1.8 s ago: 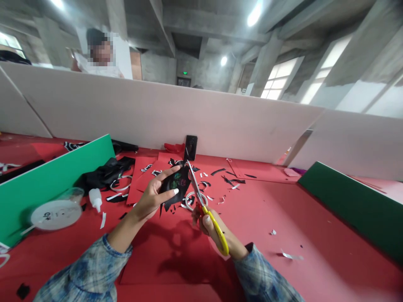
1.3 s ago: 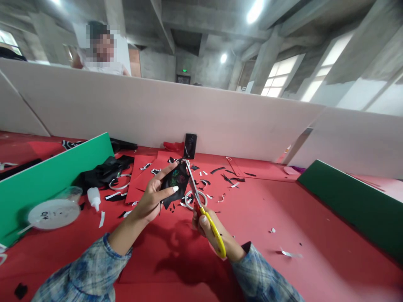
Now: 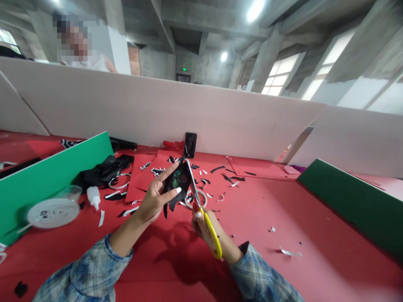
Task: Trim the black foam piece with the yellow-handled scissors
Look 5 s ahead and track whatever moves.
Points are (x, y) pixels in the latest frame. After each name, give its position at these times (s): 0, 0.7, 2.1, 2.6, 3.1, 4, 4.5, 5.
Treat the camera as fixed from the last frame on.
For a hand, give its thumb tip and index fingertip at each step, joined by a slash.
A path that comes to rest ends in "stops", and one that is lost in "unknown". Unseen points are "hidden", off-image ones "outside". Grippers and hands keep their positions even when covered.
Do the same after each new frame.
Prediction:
black foam piece: (178, 181) (176, 180) (190, 202) (189, 194) (191, 191) (168, 169) (172, 171) (173, 172)
yellow-handled scissors: (200, 206) (201, 205) (225, 191) (224, 190) (221, 192) (195, 213) stops
left hand: (182, 187)/(179, 163) (179, 185)/(176, 162) (192, 197)/(189, 197) (192, 195)/(180, 182) (186, 191)/(186, 187) (167, 174)/(162, 166) (172, 178)/(166, 170) (172, 177)/(166, 170)
right hand: (196, 211)/(195, 222) (197, 209)/(196, 222) (201, 193)/(211, 197) (202, 192)/(212, 196) (208, 191)/(206, 204) (194, 223)/(197, 231) stops

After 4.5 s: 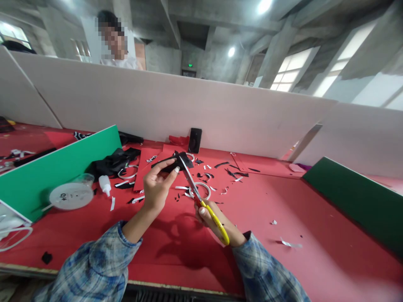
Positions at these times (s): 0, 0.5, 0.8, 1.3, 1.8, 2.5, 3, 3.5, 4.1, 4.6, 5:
black foam piece: (179, 162) (180, 162) (180, 162) (179, 161) (173, 159) (198, 185) (187, 174) (163, 156) (167, 160) (166, 159) (169, 162)
yellow-handled scissors: (200, 200) (201, 201) (200, 201) (200, 201) (207, 195) (224, 184) (218, 189) (198, 203) stops
left hand: (179, 168)/(174, 161) (179, 167)/(174, 160) (180, 167)/(174, 160) (178, 167)/(171, 160) (174, 164)/(167, 156) (199, 193)/(201, 181) (191, 177)/(186, 167) (165, 158)/(156, 150) (175, 162)/(166, 153) (172, 161)/(163, 153) (176, 164)/(167, 155)
right hand: (200, 208)/(203, 219) (199, 208)/(203, 220) (195, 206)/(204, 219) (200, 213)/(196, 217) (205, 204)/(196, 210) (201, 191)/(209, 193) (206, 190)/(201, 201) (194, 221)/(197, 219) (200, 211)/(202, 220) (200, 215)/(197, 221) (200, 214)/(197, 222)

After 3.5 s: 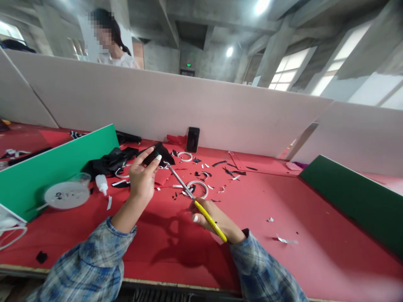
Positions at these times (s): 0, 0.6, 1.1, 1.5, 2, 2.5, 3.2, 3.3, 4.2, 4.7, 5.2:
black foam piece: (159, 154) (164, 158) (163, 157) (166, 160) (165, 160) (164, 159) (163, 159) (163, 159) (162, 158) stops
left hand: (162, 156)/(153, 148) (172, 160)/(162, 151) (169, 159)/(159, 152) (173, 162)/(164, 154) (171, 163)/(164, 153) (169, 163)/(165, 152) (168, 162)/(164, 151) (167, 162)/(164, 151) (165, 163)/(164, 152) (164, 163)/(163, 152) (164, 160)/(160, 148)
right hand: (191, 218)/(194, 217) (196, 208)/(199, 217) (195, 212)/(194, 219) (196, 210)/(194, 219) (194, 207)/(195, 223) (193, 210)/(195, 220) (194, 208)/(198, 225) (194, 208)/(198, 226) (190, 211)/(199, 227) (187, 213)/(196, 222) (201, 213)/(191, 219)

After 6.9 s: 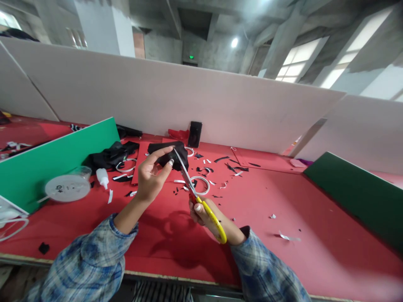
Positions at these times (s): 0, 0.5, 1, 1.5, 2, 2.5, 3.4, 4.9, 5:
black foam piece: (171, 156) (168, 154) (163, 150) (193, 181) (200, 196) (197, 199) (197, 188) (186, 235) (187, 232)
yellow-handled scissors: (196, 197) (196, 197) (198, 196) (215, 183) (221, 180) (225, 179) (226, 177) hidden (230, 181)
left hand: (172, 160)/(172, 149) (170, 157)/(168, 146) (166, 155)/(161, 144) (184, 183)/(195, 165) (190, 186)/(196, 177) (189, 192)/(198, 173) (187, 176)/(186, 171) (160, 214)/(165, 196) (163, 233)/(169, 210)
right hand: (195, 204)/(195, 214) (201, 210)/(196, 220) (198, 205)/(192, 211) (196, 185)/(206, 200) (200, 184)/(211, 186) (202, 182)/(214, 185) (205, 181)/(216, 182) unknown

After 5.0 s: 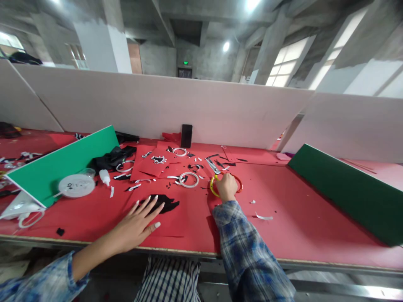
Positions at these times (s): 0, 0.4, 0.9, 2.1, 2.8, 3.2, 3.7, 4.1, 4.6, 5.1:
black foam piece: (163, 204) (163, 204) (163, 204) (178, 145) (191, 116) (191, 122) (193, 126) (192, 125) (191, 125) (188, 123)
yellow-handled scissors: (219, 175) (224, 177) (224, 175) (215, 170) (202, 172) stops
left hand: (158, 220)/(164, 202) (175, 217)/(177, 199) (150, 192)/(152, 179) (181, 149)/(178, 142) (194, 136)/(189, 117) (197, 139)/(192, 121) (198, 141)/(195, 125) (197, 140)/(193, 123) stops
right hand: (218, 179)/(222, 178) (224, 180)/(228, 181) (222, 181)/(228, 181) (200, 167)/(207, 170) (198, 178)/(189, 179) (200, 175)/(190, 180) (202, 169)/(193, 184) (202, 170)/(195, 184) (202, 169)/(197, 184) (198, 170)/(197, 184)

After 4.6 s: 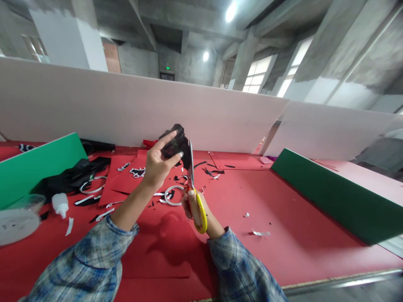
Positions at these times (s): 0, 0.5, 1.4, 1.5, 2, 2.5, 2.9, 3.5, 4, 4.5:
black foam piece: (176, 144) (173, 144) (173, 148) (173, 148) (175, 148) (174, 148) (172, 148) (171, 147) (167, 146) (175, 151)
left hand: (184, 152)/(178, 131) (181, 150)/(177, 129) (182, 149)/(175, 134) (182, 149)/(176, 134) (182, 150)/(176, 135) (181, 150)/(175, 135) (180, 149)/(174, 134) (178, 149)/(174, 133) (176, 144)/(170, 132) (182, 152)/(180, 138)
right hand: (191, 188)/(186, 203) (187, 189)/(186, 203) (190, 191)/(184, 205) (190, 191)/(183, 206) (189, 189)/(182, 203) (188, 190)/(186, 203) (185, 190)/(187, 204) (182, 189)/(187, 204) (191, 192)/(179, 204) (193, 190)/(178, 201)

